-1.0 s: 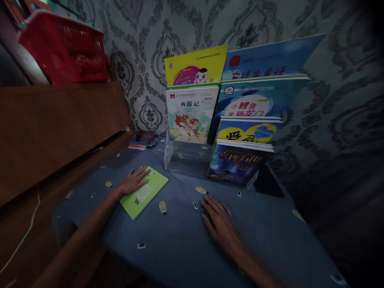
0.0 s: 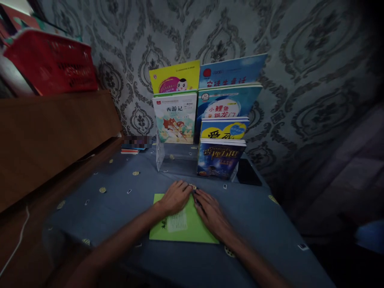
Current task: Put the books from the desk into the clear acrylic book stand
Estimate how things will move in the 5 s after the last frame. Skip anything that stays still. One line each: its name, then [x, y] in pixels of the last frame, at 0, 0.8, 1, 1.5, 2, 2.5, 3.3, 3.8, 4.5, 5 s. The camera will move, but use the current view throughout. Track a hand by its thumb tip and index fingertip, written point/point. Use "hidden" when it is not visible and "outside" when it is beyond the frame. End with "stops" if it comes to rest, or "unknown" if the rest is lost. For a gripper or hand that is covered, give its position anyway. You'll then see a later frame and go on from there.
green paperback with a boy playing guitar on its cover: [182, 216] [183, 216] [181, 215] [184, 210] [184, 207] [183, 211] [182, 212] [185, 214] [189, 212] [189, 213]
left hand: [191, 194]/[193, 191] [166, 198]/[169, 191] [168, 196]/[170, 191] [185, 236]/[187, 209] [182, 224]/[180, 219] [181, 236]/[180, 221] [181, 197]/[178, 193] [177, 199]/[176, 193] [188, 192]/[190, 191] [187, 192]/[190, 190]
right hand: [196, 203]/[190, 195] [203, 209]/[200, 196] [200, 213]/[195, 200] [189, 241]/[185, 210] [191, 222]/[188, 223] [192, 236]/[186, 225] [190, 223]/[188, 217] [208, 217]/[202, 217] [203, 204]/[199, 200] [195, 201]/[191, 191]

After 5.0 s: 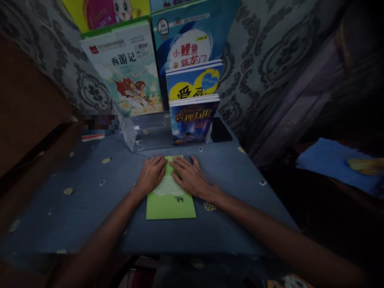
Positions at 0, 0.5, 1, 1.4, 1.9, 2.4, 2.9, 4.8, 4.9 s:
left hand: [165, 165]/[168, 163] [164, 166]/[169, 163] [171, 171]/[178, 162] [172, 178]/[179, 170] [171, 179]/[178, 172] [170, 179]/[170, 165] [166, 194]/[170, 182] unknown
right hand: [174, 172]/[169, 163] [179, 169]/[176, 161] [180, 169]/[175, 161] [180, 170]/[175, 162] [184, 210]/[175, 192] [186, 211]/[173, 204] [180, 207]/[179, 206] [183, 160]/[179, 161] [181, 163]/[179, 162]

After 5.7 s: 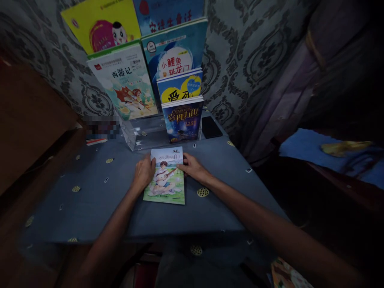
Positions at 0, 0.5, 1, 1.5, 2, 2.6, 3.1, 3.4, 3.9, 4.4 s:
left hand: [154, 160]/[154, 156] [156, 161]/[160, 156] [157, 161]/[160, 156] [158, 159]/[162, 153] [174, 165]/[181, 156] [178, 173]/[184, 167] [178, 209]/[186, 197] [182, 199]/[183, 189] [181, 191]/[183, 187] [180, 193]/[184, 188]
right hand: [174, 165]/[175, 157] [163, 171]/[154, 163] [182, 156]/[176, 154] [186, 153]/[177, 149] [186, 153]/[177, 148] [184, 154]/[177, 150] [182, 156]/[176, 151] [183, 155]/[175, 149] [191, 180]/[183, 176] [192, 185]/[182, 179]

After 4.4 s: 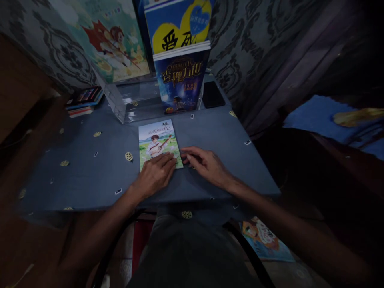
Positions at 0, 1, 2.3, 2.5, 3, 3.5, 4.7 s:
green paperback with a boy playing guitar on its cover: [159, 145] [149, 143] [148, 146] [149, 146] [160, 152] [161, 152] [163, 150]
left hand: [174, 165]/[178, 160] [169, 146]/[164, 141] [154, 129]/[157, 122] [154, 127]/[157, 124] [145, 133]/[147, 131] [146, 133]/[148, 127] [154, 134]/[157, 129]
right hand: [186, 157]/[176, 151] [160, 176]/[156, 180] [178, 142]/[171, 139] [178, 142]/[171, 140] [176, 133]/[174, 129] [158, 137]/[153, 129] [178, 157]/[171, 140]

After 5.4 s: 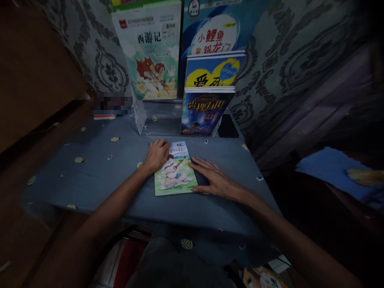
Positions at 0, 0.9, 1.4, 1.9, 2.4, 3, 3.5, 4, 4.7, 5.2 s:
left hand: [169, 149]/[172, 145] [157, 144]/[161, 141] [163, 141]/[164, 143] [159, 138]/[166, 145] [161, 138]/[174, 147] [162, 139]/[175, 148] [167, 140]/[162, 140] [187, 157]/[180, 146] [184, 155]/[182, 141] [174, 155]/[171, 145]
right hand: [191, 189]/[186, 164] [181, 148]/[180, 141] [184, 144]/[189, 132] [184, 140]/[181, 143] [180, 142]/[178, 143] [179, 143]/[177, 143] [188, 142]/[186, 146] [189, 145]/[187, 148] [189, 143]/[183, 146] [182, 151]/[183, 148]

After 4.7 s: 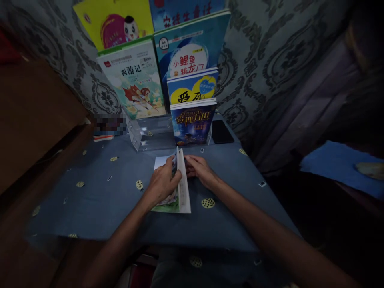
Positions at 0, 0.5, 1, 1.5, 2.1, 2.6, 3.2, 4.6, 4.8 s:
left hand: [178, 170]/[176, 155] [169, 170]/[166, 160] [151, 157]/[151, 154] [157, 160]/[151, 153] [173, 185]/[168, 170] [163, 184]/[161, 170] [164, 184]/[162, 171] [167, 179]/[169, 170] [176, 176]/[177, 168]
right hand: [183, 156]/[178, 159] [176, 165]/[178, 162] [176, 165]/[176, 159] [175, 167]/[176, 163] [183, 164]/[178, 160] [164, 178]/[158, 168] [179, 204]/[177, 176] unknown

